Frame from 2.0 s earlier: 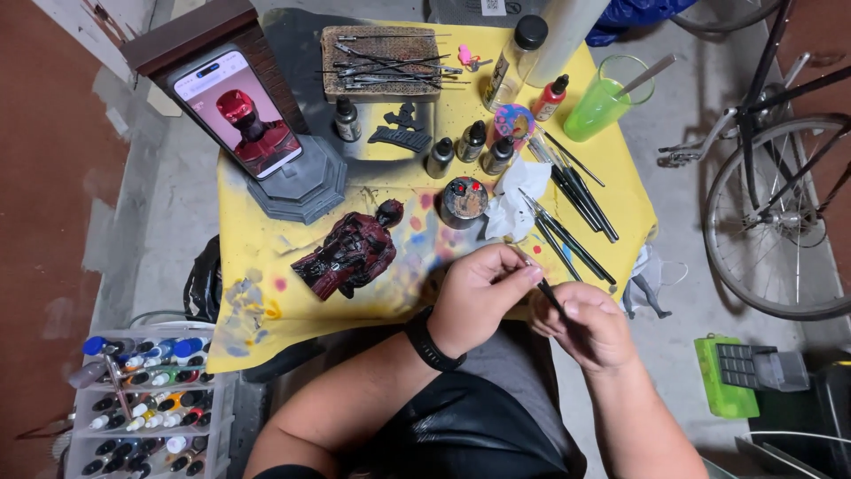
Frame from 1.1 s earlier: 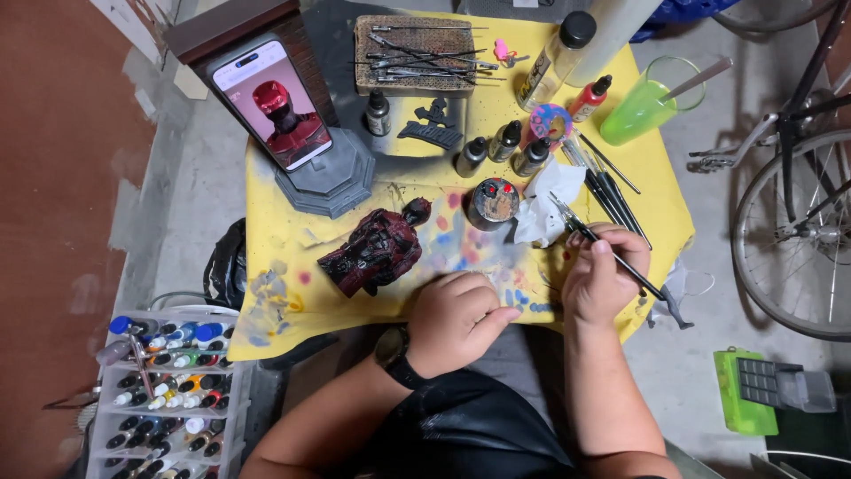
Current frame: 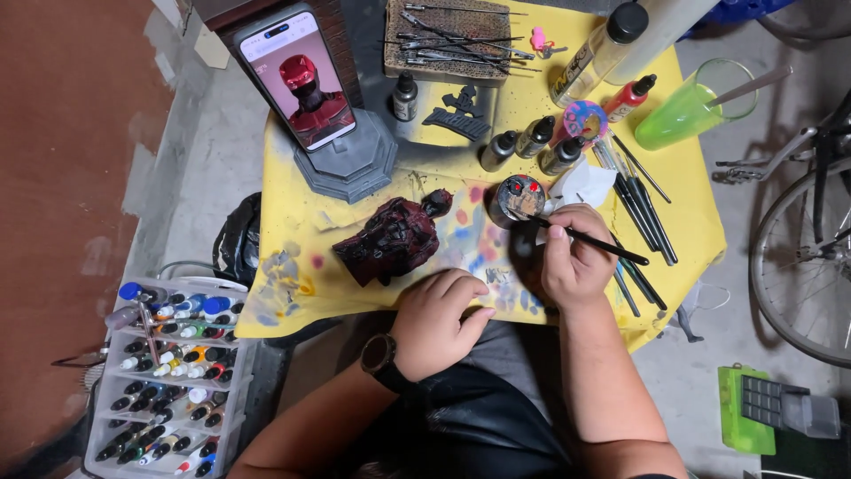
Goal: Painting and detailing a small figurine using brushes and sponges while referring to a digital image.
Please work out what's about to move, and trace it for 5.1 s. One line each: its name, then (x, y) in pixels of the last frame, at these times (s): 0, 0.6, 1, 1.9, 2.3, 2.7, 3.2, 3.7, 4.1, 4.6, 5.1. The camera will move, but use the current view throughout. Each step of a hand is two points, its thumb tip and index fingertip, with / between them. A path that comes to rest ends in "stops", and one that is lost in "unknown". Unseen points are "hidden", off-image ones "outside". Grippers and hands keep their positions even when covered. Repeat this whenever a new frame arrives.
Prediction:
long black paintbrush: (582, 237) (587, 238) (592, 238) (596, 325) (626, 346) (616, 339) (617, 332) (613, 338) (592, 344) (584, 342) (583, 342)
dark red and black bust figurine: (392, 241) (392, 241) (392, 241) (427, 246) (457, 258) stops
left hand: (489, 307)/(483, 291) (487, 312)/(485, 296) (389, 290)/(368, 284) (381, 285)/(355, 231) (416, 310)/(393, 246) (413, 310)/(390, 255) (421, 308)/(393, 259) (424, 304)/(390, 249) (425, 295)/(396, 239) stops
right hand: (557, 221)/(553, 221) (558, 221)/(553, 222) (566, 225)/(563, 226) (556, 311)/(571, 303) (587, 323)/(595, 320) (569, 317)/(581, 310) (561, 306)/(572, 300) (552, 307)/(564, 303) (534, 312)/(545, 308) (526, 307)/(536, 308) (524, 302)/(534, 304)

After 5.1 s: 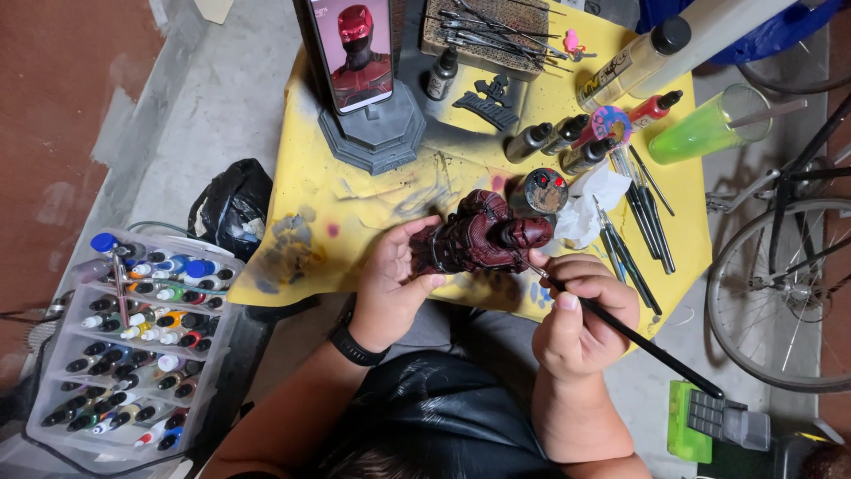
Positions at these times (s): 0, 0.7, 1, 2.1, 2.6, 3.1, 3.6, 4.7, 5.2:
right hand: (566, 288)/(573, 291) (567, 289)/(574, 292) (564, 289)/(572, 291) (566, 289)/(573, 292) (586, 285)/(591, 286) (582, 277)/(588, 277) stops

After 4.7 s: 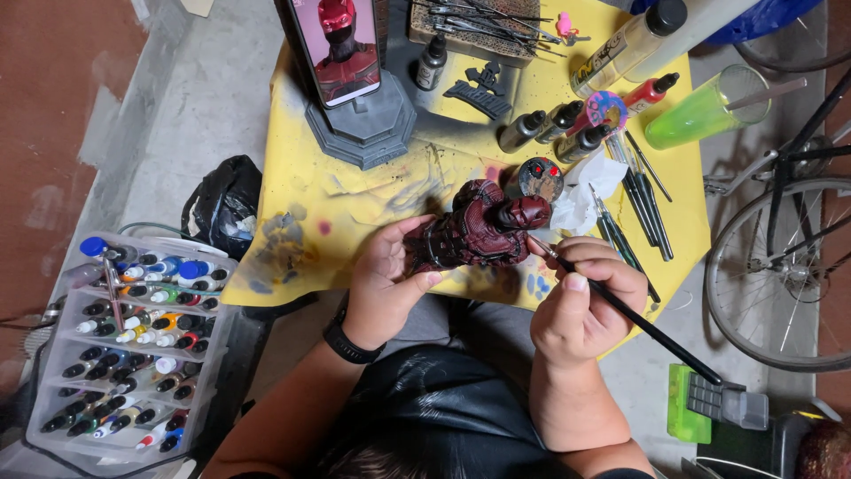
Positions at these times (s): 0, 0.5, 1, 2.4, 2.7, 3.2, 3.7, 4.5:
long black paintbrush: (622, 307) (622, 307) (621, 305) (591, 225) (624, 239) (687, 316) (679, 328) (651, 293)
dark red and black bust figurine: (475, 230) (476, 230) (475, 229) (456, 221) (454, 218) (463, 226) (481, 246) (478, 282)
left hand: (443, 275)/(419, 217) (443, 276)/(419, 217) (443, 276)/(419, 217) (439, 271)/(395, 228) (442, 269)/(396, 228) (444, 273)/(406, 226) (441, 273)/(415, 248) (426, 278)/(442, 229)
right hand: (578, 269)/(583, 271) (577, 270)/(583, 272) (577, 269)/(584, 270) (559, 203)/(559, 199) (583, 211)/(584, 209) (640, 284)/(646, 279) (629, 302)/(633, 291) (589, 301)/(585, 291)

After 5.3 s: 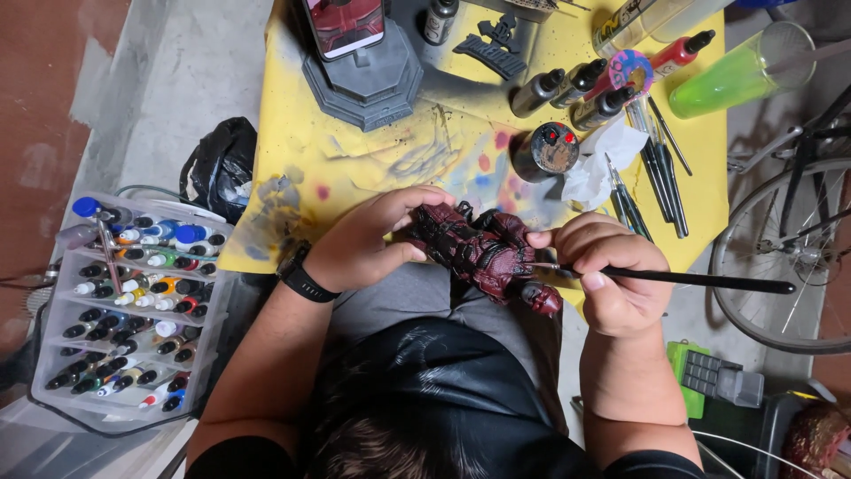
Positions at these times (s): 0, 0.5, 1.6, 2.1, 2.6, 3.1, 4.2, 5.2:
long black paintbrush: (658, 275) (658, 276) (655, 275) (655, 275) (668, 258) (663, 262) (663, 262) (728, 236)
dark red and black bust figurine: (484, 254) (484, 254) (483, 253) (483, 253) (484, 254) (484, 255) (483, 255) (482, 214)
left hand: (427, 254)/(447, 200) (427, 254)/(448, 198) (428, 255)/(447, 199) (428, 254)/(447, 198) (428, 254)/(448, 200) (427, 255)/(448, 200) (427, 255)/(448, 200) (425, 235)/(423, 183)
right hand: (583, 275)/(578, 269) (581, 276)/(575, 271) (582, 275)/(578, 271) (581, 275)/(576, 271) (600, 269)/(593, 263) (595, 274)/(588, 269) (592, 273)/(587, 269) (698, 225)/(689, 218)

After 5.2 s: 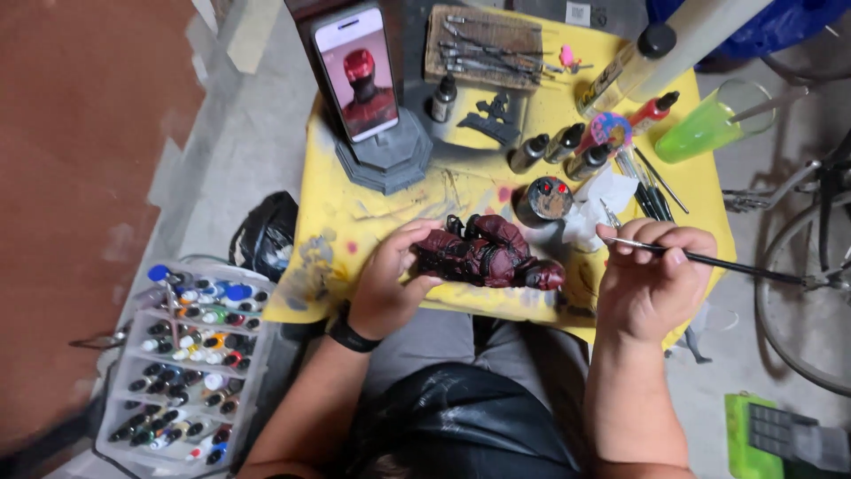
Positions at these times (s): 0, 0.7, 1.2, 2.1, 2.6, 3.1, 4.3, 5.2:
long black paintbrush: (698, 259) (691, 278) (705, 291) (695, 288) (692, 289) (694, 291) (656, 290) (652, 282)
dark red and black bust figurine: (484, 255) (482, 254) (466, 231) (450, 193) (455, 194) (461, 198) (464, 184) (450, 208)
left hand: (436, 277)/(432, 233) (450, 283)/(465, 232) (445, 249)/(477, 230) (438, 248)/(473, 226) (445, 252)/(474, 221) (455, 257)/(467, 219) (459, 238)/(421, 216) (430, 250)/(408, 215)
right hand: (669, 252)/(663, 247) (661, 269)/(659, 265) (671, 281)/(670, 272) (665, 280)/(662, 273) (664, 281)/(662, 274) (662, 283)/(660, 275) (627, 271)/(627, 268) (621, 262)/(624, 261)

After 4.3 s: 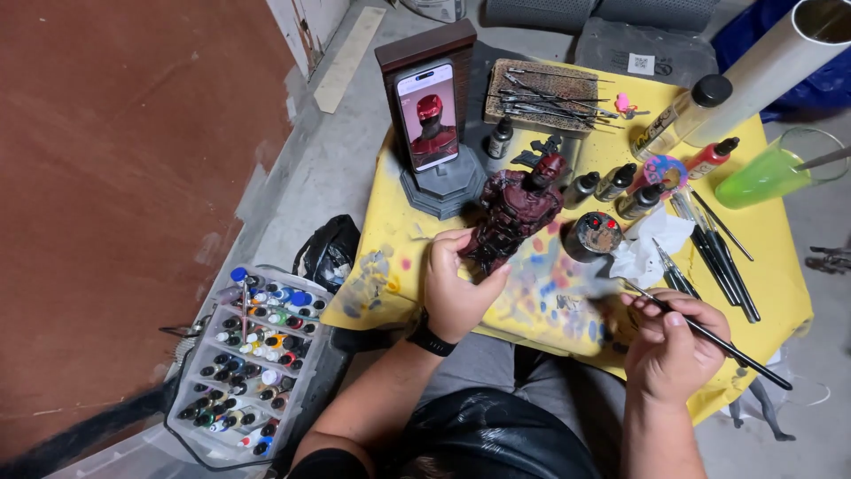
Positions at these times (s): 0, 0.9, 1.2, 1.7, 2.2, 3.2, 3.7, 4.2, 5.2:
long black paintbrush: (702, 333) (700, 326) (698, 323) (696, 322) (694, 320) (694, 319) (708, 315) (662, 270) (678, 284)
dark red and black bust figurine: (513, 217) (499, 239) stops
left hand: (504, 264)/(471, 241) (477, 273)/(459, 240) (479, 262)/(463, 229) (422, 200)/(442, 161) (389, 188)/(432, 144) (391, 188)/(429, 141) (483, 262)/(460, 204) (486, 266)/(462, 217) (485, 263)/(467, 217)
right hand: (672, 311)/(672, 309) (668, 303)/(670, 302) (667, 302)/(670, 300) (664, 305)/(669, 300) (664, 303)/(670, 299) (665, 300)/(668, 297) (686, 297)/(683, 293) (624, 249)/(618, 245) (638, 261)/(631, 258)

